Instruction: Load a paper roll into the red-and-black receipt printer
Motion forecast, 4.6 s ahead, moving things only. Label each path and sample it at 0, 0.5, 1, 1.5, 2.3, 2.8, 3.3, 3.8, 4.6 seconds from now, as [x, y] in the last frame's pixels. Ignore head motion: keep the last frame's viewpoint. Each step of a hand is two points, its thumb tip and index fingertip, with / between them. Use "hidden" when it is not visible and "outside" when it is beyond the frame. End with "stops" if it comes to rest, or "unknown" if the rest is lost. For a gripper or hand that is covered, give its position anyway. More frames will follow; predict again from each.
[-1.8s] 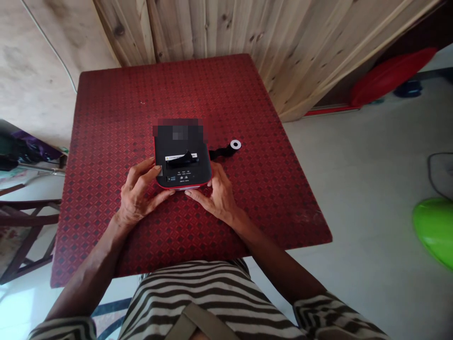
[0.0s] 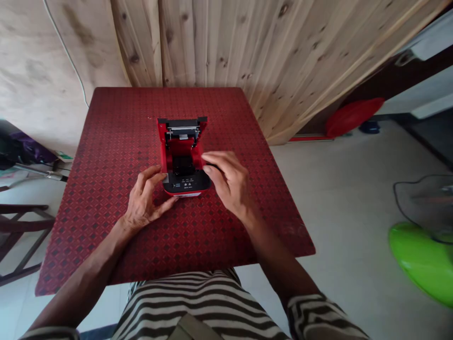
black paper roll with white end: [183, 163] [198, 176] [218, 192] [196, 221] stops
black paper roll with white end: [228, 162] [228, 162] [228, 162] [228, 162] [283, 174] [184, 163] [181, 163] [182, 166] hidden
left hand: [176, 197]/[167, 174] [177, 198]/[172, 174] [178, 199]/[172, 173] [178, 198]/[172, 172] [178, 199]/[172, 172] [178, 199]/[173, 173] [179, 199]/[170, 171] [168, 187]/[162, 159] [175, 179]/[180, 162]
right hand: [206, 168]/[198, 159] [181, 163]/[178, 165] [210, 201]/[207, 184] [202, 226]/[200, 204] [261, 185]/[256, 161] [186, 165]/[181, 162] [184, 162]/[178, 163] [187, 179]/[185, 180] [192, 178]/[186, 184]

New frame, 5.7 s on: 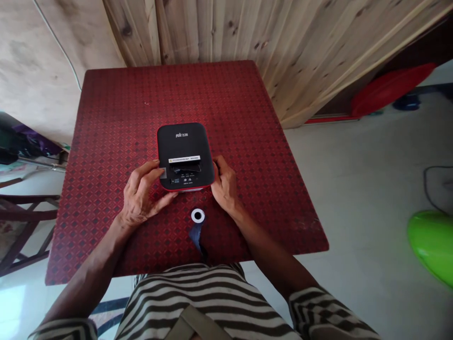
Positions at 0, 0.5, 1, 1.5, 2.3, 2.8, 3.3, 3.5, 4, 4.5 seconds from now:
black paper roll with white end: [197, 218] [197, 218] [197, 218] [197, 218] [197, 218] [197, 218] [197, 218] [197, 218] [203, 176] [183, 160]
black paper roll with white end: hidden hidden hidden [182, 156] [181, 154] [241, 152] [234, 160] stops
left hand: [176, 192]/[165, 170] [174, 192]/[166, 170] [176, 193]/[165, 172] [177, 191]/[166, 171] [183, 195]/[169, 166] [187, 195]/[166, 159] [185, 196]/[170, 163] [185, 197]/[170, 164] [183, 198]/[169, 165] [184, 198]/[167, 162]
right hand: [210, 163]/[206, 169] [210, 161]/[209, 172] [211, 161]/[208, 170] [215, 158]/[211, 162] [182, 156]/[177, 155] [237, 156]/[244, 147] [239, 177]/[244, 173] [212, 213]/[206, 202] [201, 188]/[189, 169] [189, 156]/[183, 159]

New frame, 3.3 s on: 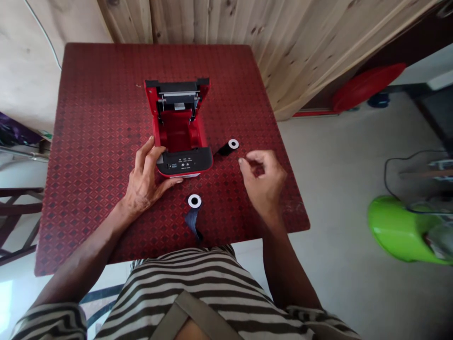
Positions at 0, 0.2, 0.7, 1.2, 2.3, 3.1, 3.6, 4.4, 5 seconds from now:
red-and-black receipt printer: [180, 135] [180, 136] [179, 138] [183, 137] [179, 137] [181, 143] stops
black paper roll with white end: [194, 203] [194, 203] [202, 160] [179, 147] [176, 148] hidden hidden hidden hidden
left hand: [181, 183]/[166, 149] [182, 184]/[166, 150] [179, 184]/[165, 151] [180, 185]/[163, 147] [167, 176]/[151, 130] [173, 170]/[176, 141] [182, 194]/[181, 145] [174, 181]/[163, 157] [174, 181]/[163, 159]
right hand: [234, 163]/[239, 160] [208, 199]/[202, 189] [200, 173]/[188, 152] [186, 142]/[178, 145] [183, 153]/[181, 159] [195, 163]/[184, 166] [193, 168]/[185, 166] [203, 180]/[200, 152] [192, 177]/[200, 149]

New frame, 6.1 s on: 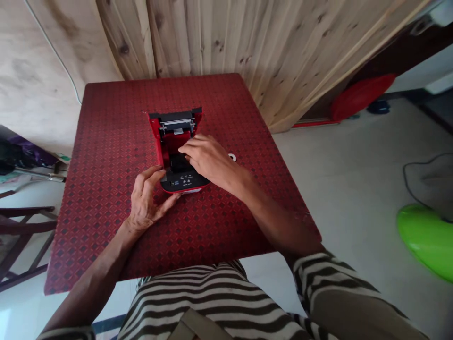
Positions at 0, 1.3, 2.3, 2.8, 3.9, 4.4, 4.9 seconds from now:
black paper roll with white end: [180, 161] [195, 220] stops
black paper roll with white end: [231, 158] [231, 158] [323, 183] [182, 159] [180, 163] hidden hidden
left hand: [177, 193]/[166, 171] [178, 194]/[169, 170] [179, 195]/[169, 171] [180, 195]/[169, 172] [160, 151]/[151, 121] [169, 161]/[178, 150] [182, 203]/[183, 162]
right hand: [187, 154]/[181, 156] [196, 225]/[188, 212] [284, 195]/[273, 163] [185, 159]/[180, 158] [185, 171]/[183, 177] [190, 176]/[184, 181] [189, 177]/[183, 181]

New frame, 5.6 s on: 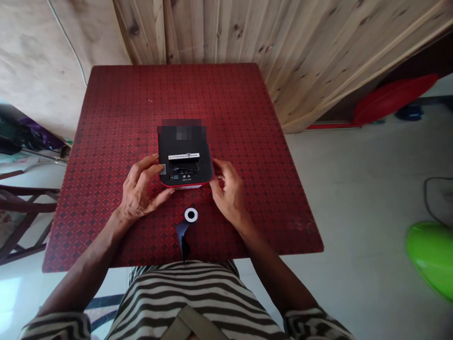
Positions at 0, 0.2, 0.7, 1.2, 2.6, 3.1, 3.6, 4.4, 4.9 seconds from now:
red-and-black receipt printer: [185, 156] [185, 156] [185, 156] [184, 156] [184, 147] [184, 149] [184, 146] stops
black paper roll with white end: [191, 217] [191, 217] [191, 217] [191, 217] [191, 217] [191, 217] [191, 217] [184, 149] [180, 152]
black paper roll with white end: hidden hidden hidden hidden [187, 152] [237, 159] stops
right hand: [215, 175]/[209, 164] [211, 176]/[202, 165] [212, 177]/[202, 164] [211, 176]/[202, 164] [195, 154]/[187, 148] [234, 162]/[239, 153] [218, 209]/[216, 202] [181, 153]/[179, 149] [179, 150]/[181, 155]

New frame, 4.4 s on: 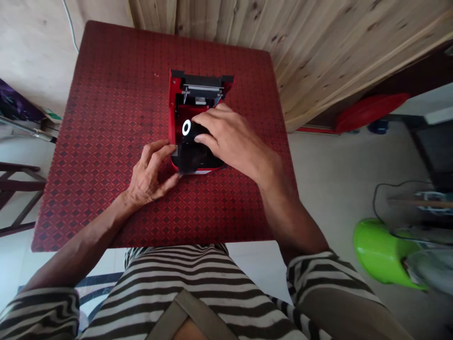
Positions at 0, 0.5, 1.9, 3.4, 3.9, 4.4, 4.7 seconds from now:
red-and-black receipt printer: [198, 126] [199, 126] [197, 125] [198, 135] stops
left hand: [180, 176]/[175, 147] [181, 175]/[176, 146] [174, 162]/[159, 117] [188, 173]/[180, 138] [179, 174]/[178, 146] [178, 173]/[177, 149] [179, 173]/[174, 151]
right hand: [192, 135]/[190, 131] [189, 132]/[190, 138] [199, 150]/[188, 142] [225, 167]/[233, 139] [199, 172]/[220, 144] stops

